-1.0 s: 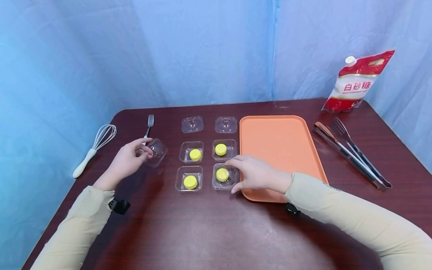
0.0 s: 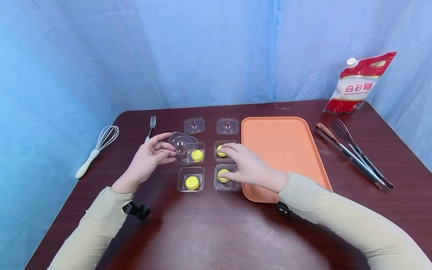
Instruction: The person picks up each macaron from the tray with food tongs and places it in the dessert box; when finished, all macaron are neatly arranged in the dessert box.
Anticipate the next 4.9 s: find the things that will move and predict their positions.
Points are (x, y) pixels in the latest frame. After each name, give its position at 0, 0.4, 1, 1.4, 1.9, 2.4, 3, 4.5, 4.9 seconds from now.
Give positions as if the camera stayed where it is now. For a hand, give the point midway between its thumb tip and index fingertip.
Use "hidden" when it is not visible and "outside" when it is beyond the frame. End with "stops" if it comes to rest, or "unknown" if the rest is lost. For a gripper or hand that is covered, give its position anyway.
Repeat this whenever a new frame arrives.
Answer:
clear plastic lid: (183, 146) (192, 145) (206, 147) (209, 149) (202, 157) (194, 168) (191, 176) (191, 180) (191, 181)
left hand: (176, 142) (185, 141) (199, 143) (203, 145) (196, 153) (192, 168) (188, 174) (189, 180) (189, 180)
right hand: (222, 162) (218, 158) (217, 151) (219, 152) (214, 159) (205, 169) (199, 175) (199, 181) (198, 181)

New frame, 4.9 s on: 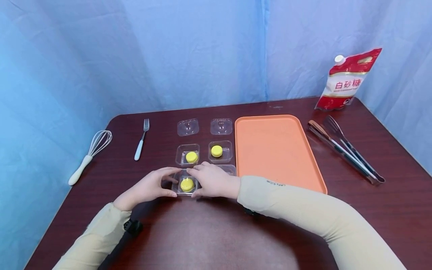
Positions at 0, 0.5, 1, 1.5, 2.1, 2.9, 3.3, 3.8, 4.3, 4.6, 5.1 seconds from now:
left hand: (184, 182) (184, 182) (180, 170) (176, 151) (182, 138) (189, 133) (189, 136) (187, 135) (188, 137) (186, 136) (182, 132)

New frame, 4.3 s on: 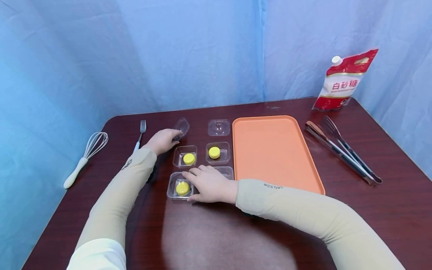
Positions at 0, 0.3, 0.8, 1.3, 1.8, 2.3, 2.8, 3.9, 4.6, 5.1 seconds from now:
clear plastic lid: (181, 128) (181, 129) (177, 131) (170, 129) (163, 126) (175, 133) (187, 144) (190, 151) (187, 152) (186, 154)
left hand: (185, 138) (183, 137) (179, 133) (172, 128) (164, 122) (169, 126) (181, 138) (191, 151) (187, 153) (187, 155)
right hand: (189, 185) (190, 185) (191, 186) (191, 183) (200, 172) (209, 159) (202, 152) (200, 151) (195, 153) (195, 155)

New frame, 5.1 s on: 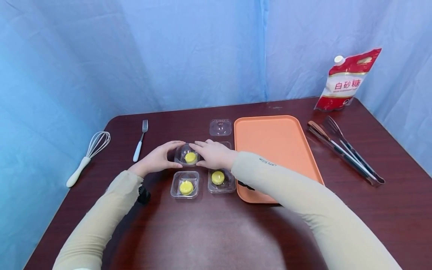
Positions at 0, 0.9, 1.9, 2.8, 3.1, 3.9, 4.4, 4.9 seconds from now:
right hand: (197, 154) (197, 154) (197, 154) (206, 150) (214, 143) (228, 128) (227, 131) (227, 135)

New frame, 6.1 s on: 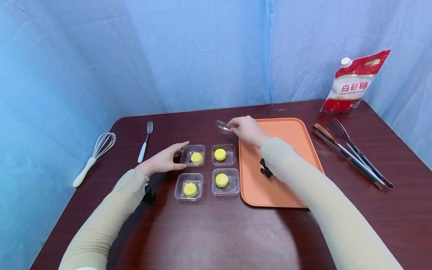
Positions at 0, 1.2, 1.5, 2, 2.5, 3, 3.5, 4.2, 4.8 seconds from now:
clear plastic lid: (225, 127) (220, 136) (218, 138) (218, 142) (218, 142) (221, 144) (223, 146) (224, 151) (223, 154)
left hand: (192, 153) (216, 144) (219, 145) (220, 146) (218, 145) (222, 146) (224, 146) (226, 150) (225, 153)
right hand: (233, 127) (229, 126) (227, 127) (228, 129) (232, 134) (233, 145) (234, 146) (234, 151) (233, 155)

